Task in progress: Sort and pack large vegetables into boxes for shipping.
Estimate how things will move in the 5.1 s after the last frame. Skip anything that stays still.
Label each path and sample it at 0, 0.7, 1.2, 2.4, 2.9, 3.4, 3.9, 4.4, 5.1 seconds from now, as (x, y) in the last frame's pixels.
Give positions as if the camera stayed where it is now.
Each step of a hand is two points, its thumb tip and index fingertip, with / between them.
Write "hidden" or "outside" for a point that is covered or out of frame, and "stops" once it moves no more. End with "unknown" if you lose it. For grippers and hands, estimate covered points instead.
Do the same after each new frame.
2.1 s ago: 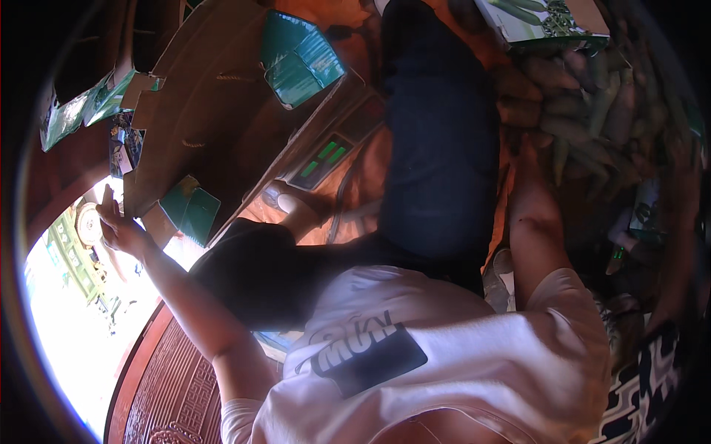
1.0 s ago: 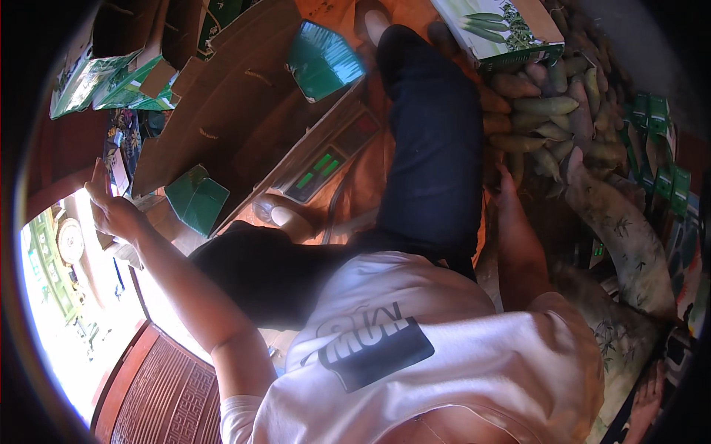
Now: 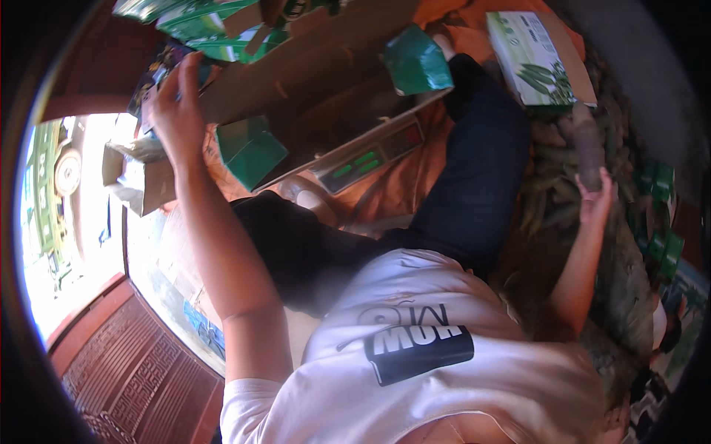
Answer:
purplish-brown radish: (587, 150) (313, 108) hidden hidden hidden hidden hidden hidden hidden
green radish with long root: hidden hidden hidden hidden (511, 197) (534, 202) (493, 56) (339, 96) hidden
left hand: (190, 60)/(196, 55) (241, 72)/(241, 63) (237, 76)/(234, 68) (174, 91)/(185, 85) (159, 90)/(157, 72) (198, 56)/(212, 35) (240, 42)/(238, 60) (252, 64)/(252, 61) (209, 62)/(204, 54)
right hand: (605, 172)/(602, 163) (314, 89)/(320, 70) (553, 153)/(558, 140) (519, 181)/(518, 183) (518, 187)/(514, 186) (543, 190)/(538, 187) (527, 101)/(535, 56) (365, 95)/(343, 82) (543, 191)/(546, 184)

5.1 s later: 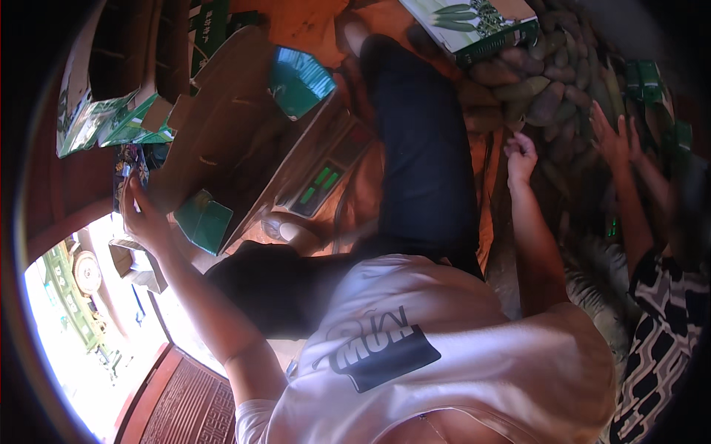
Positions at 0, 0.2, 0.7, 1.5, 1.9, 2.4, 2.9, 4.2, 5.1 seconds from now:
thick grey-purple radish: hidden hidden (457, 127) (471, 148) (482, 120) (503, 61) (250, 158) (264, 164) (264, 164)
long curved green radish: (521, 89) (521, 89) (521, 89) (521, 89) (521, 89) (521, 89) (521, 89) (521, 89) (493, 81)
left hand: (136, 181)/(132, 173) (129, 188)/(129, 177) (125, 209)/(131, 195) (116, 216)/(122, 194) (116, 206)/(122, 182) (145, 182)/(138, 175) (161, 180)/(157, 173) (113, 216)/(121, 192) (115, 246)/(120, 226)
right hand: (513, 140)/(515, 131) (497, 174)/(498, 170) (472, 124)/(470, 127) (460, 168)/(464, 169) (471, 191)/(475, 184) (508, 97)/(516, 82) (266, 156)/(247, 133) (488, 155)/(486, 150) (502, 83)/(491, 85)

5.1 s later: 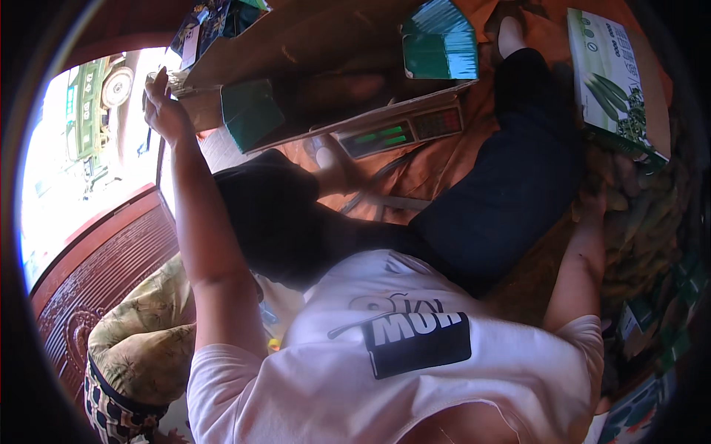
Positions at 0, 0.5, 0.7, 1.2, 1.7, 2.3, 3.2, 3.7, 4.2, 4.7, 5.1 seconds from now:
long curved green radish: (600, 172) (609, 225) (607, 235) (698, 215) (344, 36) (370, 54) stops
plump green radish: (597, 209) (597, 209) (597, 209) (597, 209) (597, 209) (597, 209) (597, 209) (597, 209) (601, 205) (581, 209) (588, 232)
left hand: (146, 88)/(164, 68) (156, 59)/(174, 39) (157, 55)/(170, 37) (194, 48)/(197, 42) (221, 47)/(225, 37) (213, 54)/(216, 43) (149, 73)/(164, 51) (157, 78)/(173, 60) (155, 93)/(169, 80) (151, 80)/(165, 63) (155, 67)/(163, 48)
right hand: (605, 178)/(594, 170) (615, 235)/(610, 228) (615, 251)/(609, 247) unknown

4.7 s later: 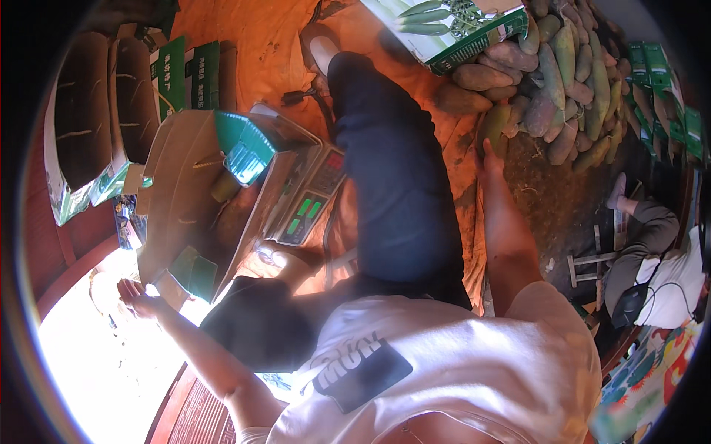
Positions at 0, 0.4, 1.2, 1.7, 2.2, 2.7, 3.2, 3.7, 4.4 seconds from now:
open cardboard box with green flaps: (217, 200) (217, 200) (217, 200) (217, 200) (217, 200) (227, 205) (227, 187) (187, 266) (292, 383)
plump green radish: (494, 128) (512, 140) (179, 247) (224, 263) stops
left hand: (122, 297)/(122, 280) (118, 288)/(114, 273) (132, 266)/(135, 262) (131, 276)/(131, 271) (131, 274)/(130, 268) (143, 271)/(129, 266) (149, 262)/(138, 251) (157, 343)/(154, 342) (266, 423)/(262, 419)
right hand: (486, 136)/(485, 137) (531, 146)/(538, 151) (156, 271)/(136, 243) (170, 267)/(144, 247) (226, 223)/(205, 202) (240, 259)/(209, 243) (231, 219)/(232, 221) (175, 309)/(174, 313) (299, 394)/(301, 392)

